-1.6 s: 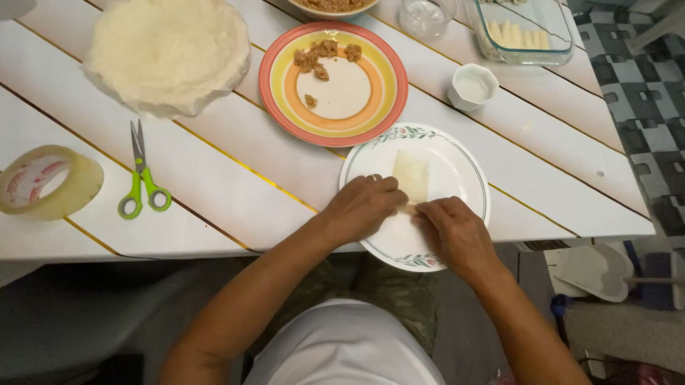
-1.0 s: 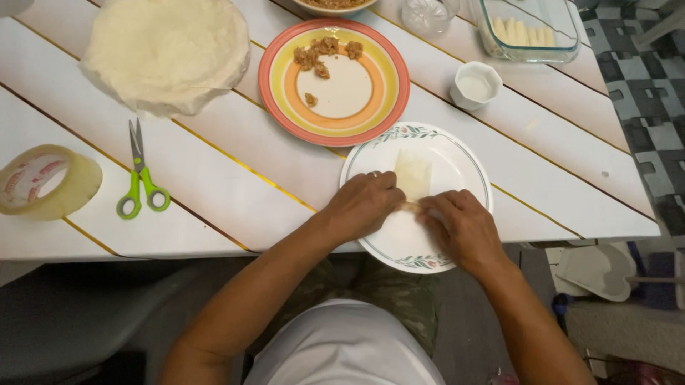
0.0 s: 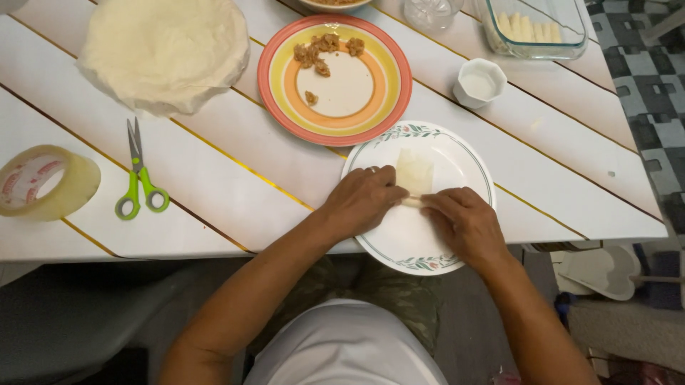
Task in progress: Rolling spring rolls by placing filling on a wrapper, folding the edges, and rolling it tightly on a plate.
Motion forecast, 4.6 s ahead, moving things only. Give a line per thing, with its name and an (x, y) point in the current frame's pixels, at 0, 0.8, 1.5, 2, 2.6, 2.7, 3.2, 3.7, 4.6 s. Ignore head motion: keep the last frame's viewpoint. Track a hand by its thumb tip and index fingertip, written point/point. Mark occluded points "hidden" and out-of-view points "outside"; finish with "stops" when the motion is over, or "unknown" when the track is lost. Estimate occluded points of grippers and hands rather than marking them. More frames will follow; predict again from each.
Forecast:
spring roll (pale wrapper with filling): (414, 183) (415, 183) (414, 182) (414, 185) (415, 185) (415, 185) (415, 185) (415, 186) (412, 197)
left hand: (397, 200)/(400, 198) (400, 198)/(407, 186) (398, 196)/(402, 183) (397, 197)/(397, 195) (397, 193)/(399, 192) (394, 192)/(401, 189) (394, 196)/(398, 192) (397, 199)/(396, 194) (397, 196)/(402, 193)
right hand: (431, 209)/(424, 202) (428, 206)/(423, 198) (425, 201)/(423, 196) (425, 207)/(425, 199) (430, 207)/(423, 201) (429, 207)/(425, 201) (426, 209)/(427, 189) (432, 201)/(430, 194) (413, 171)/(408, 164)

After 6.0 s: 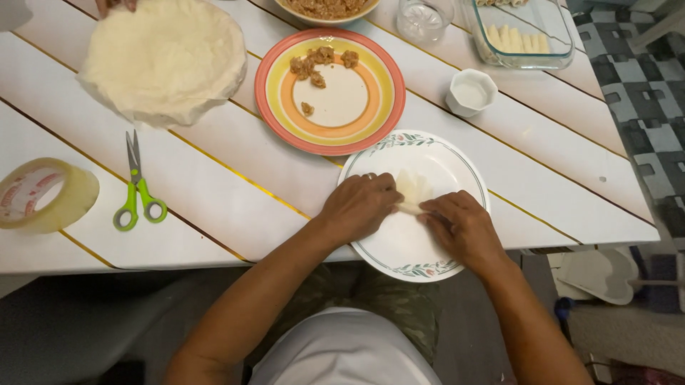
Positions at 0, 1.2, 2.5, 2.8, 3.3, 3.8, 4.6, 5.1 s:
right hand: (424, 219)/(420, 208) (425, 219)/(423, 210) (424, 213)/(423, 206) (423, 215)/(421, 205) (414, 211)/(412, 200) (416, 194)/(404, 184) (425, 209)/(420, 200) (422, 210)/(418, 195)

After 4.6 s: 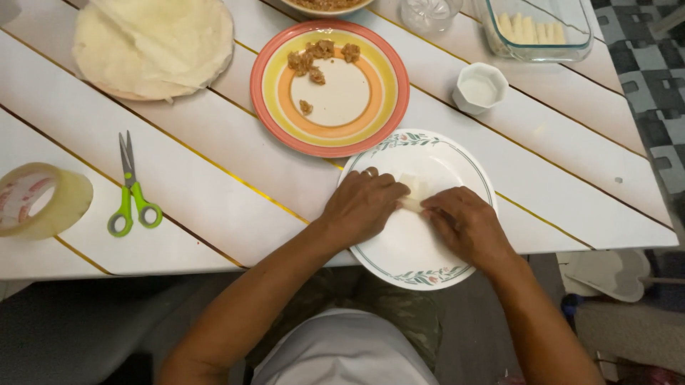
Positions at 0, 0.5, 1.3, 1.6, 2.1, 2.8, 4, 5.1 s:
spring roll (pale wrapper with filling): (413, 200) (414, 200) (415, 198) (415, 196) (415, 190) (415, 186) (418, 183) (407, 207)
left hand: (400, 205)/(402, 196) (399, 200)/(399, 197) (401, 200)/(400, 194) (401, 199)/(405, 187) (402, 191)/(401, 186) (404, 186)/(401, 185) (411, 186)/(409, 179) (408, 212)/(416, 199)
right hand: (428, 214)/(424, 205) (425, 216)/(422, 200) (426, 207)/(424, 195) (429, 205)/(426, 196) (430, 198)/(427, 190) (434, 191)/(429, 187) (428, 186)/(428, 180) (421, 210)/(412, 201)

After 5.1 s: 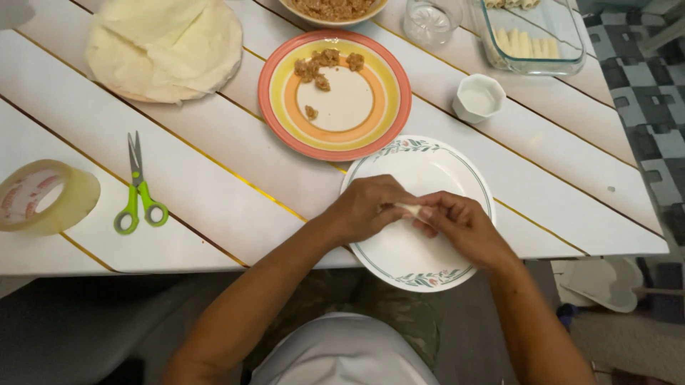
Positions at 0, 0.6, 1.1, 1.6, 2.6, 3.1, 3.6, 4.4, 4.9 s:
spring roll (pale wrapper with filling): (410, 210) (403, 219) (402, 224) (400, 224) (394, 234) (388, 237) (384, 240) (390, 251) (387, 253)
left hand: (412, 214)/(420, 202) (402, 229)/(408, 206) (400, 231)/(406, 213) (397, 237)/(400, 211) (391, 242)/(390, 223) (386, 245)/(385, 224) (381, 246)/(381, 226) (386, 257)/(388, 240) (385, 258)/(386, 245)
right hand: (424, 213)/(415, 204) (407, 228)/(406, 215) (407, 233)/(408, 218) (408, 231)/(408, 218) (418, 247)/(436, 234) (410, 244)/(419, 240) (404, 247)/(411, 243) (391, 273)/(400, 233) (390, 269)/(396, 236)

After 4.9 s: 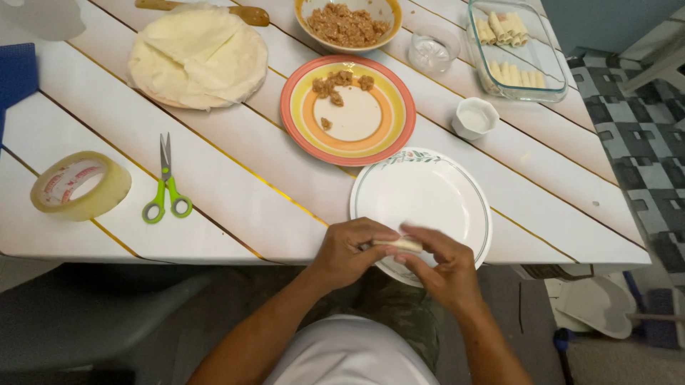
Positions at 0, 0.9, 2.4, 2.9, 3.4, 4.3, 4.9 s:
spring roll (pale wrapper with filling): (397, 244) (399, 225) (393, 219) (387, 233) (397, 235) (389, 238) (393, 243)
left hand: (395, 248)/(397, 236) (396, 231)/(396, 220) (392, 222)/(393, 212) (390, 235)/(390, 225) (391, 238)/(390, 228) (393, 247)/(391, 227) (389, 243)/(389, 232)
right hand: (399, 259)/(406, 228) (407, 235)/(414, 214) (399, 227)/(397, 212) (397, 239)/(395, 227) (399, 245)/(408, 221) (397, 251)/(400, 237) (400, 254)/(401, 238)

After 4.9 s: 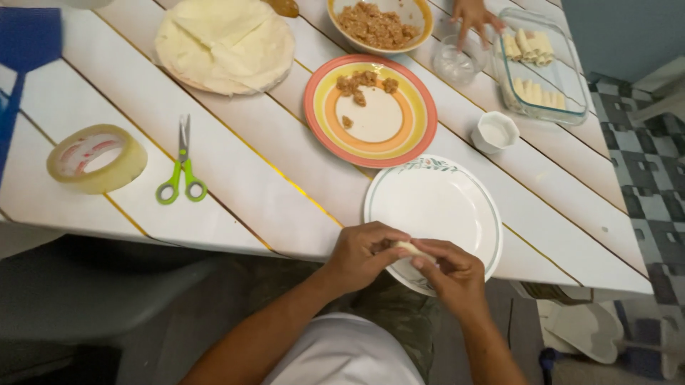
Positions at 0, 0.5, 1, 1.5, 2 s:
spring roll (pale wrapper with filling): (409, 249) (414, 245) (571, 114) (556, 93) (547, 91)
left hand: (406, 250)/(407, 239) (415, 250)/(416, 236) (386, 225)/(372, 184) (353, 249)/(339, 208) (334, 217)/(344, 238)
right hand: (414, 261)/(416, 245) (421, 258)/(422, 245) (570, 122)/(575, 121) (554, 92)/(560, 98) (541, 95)/(549, 98)

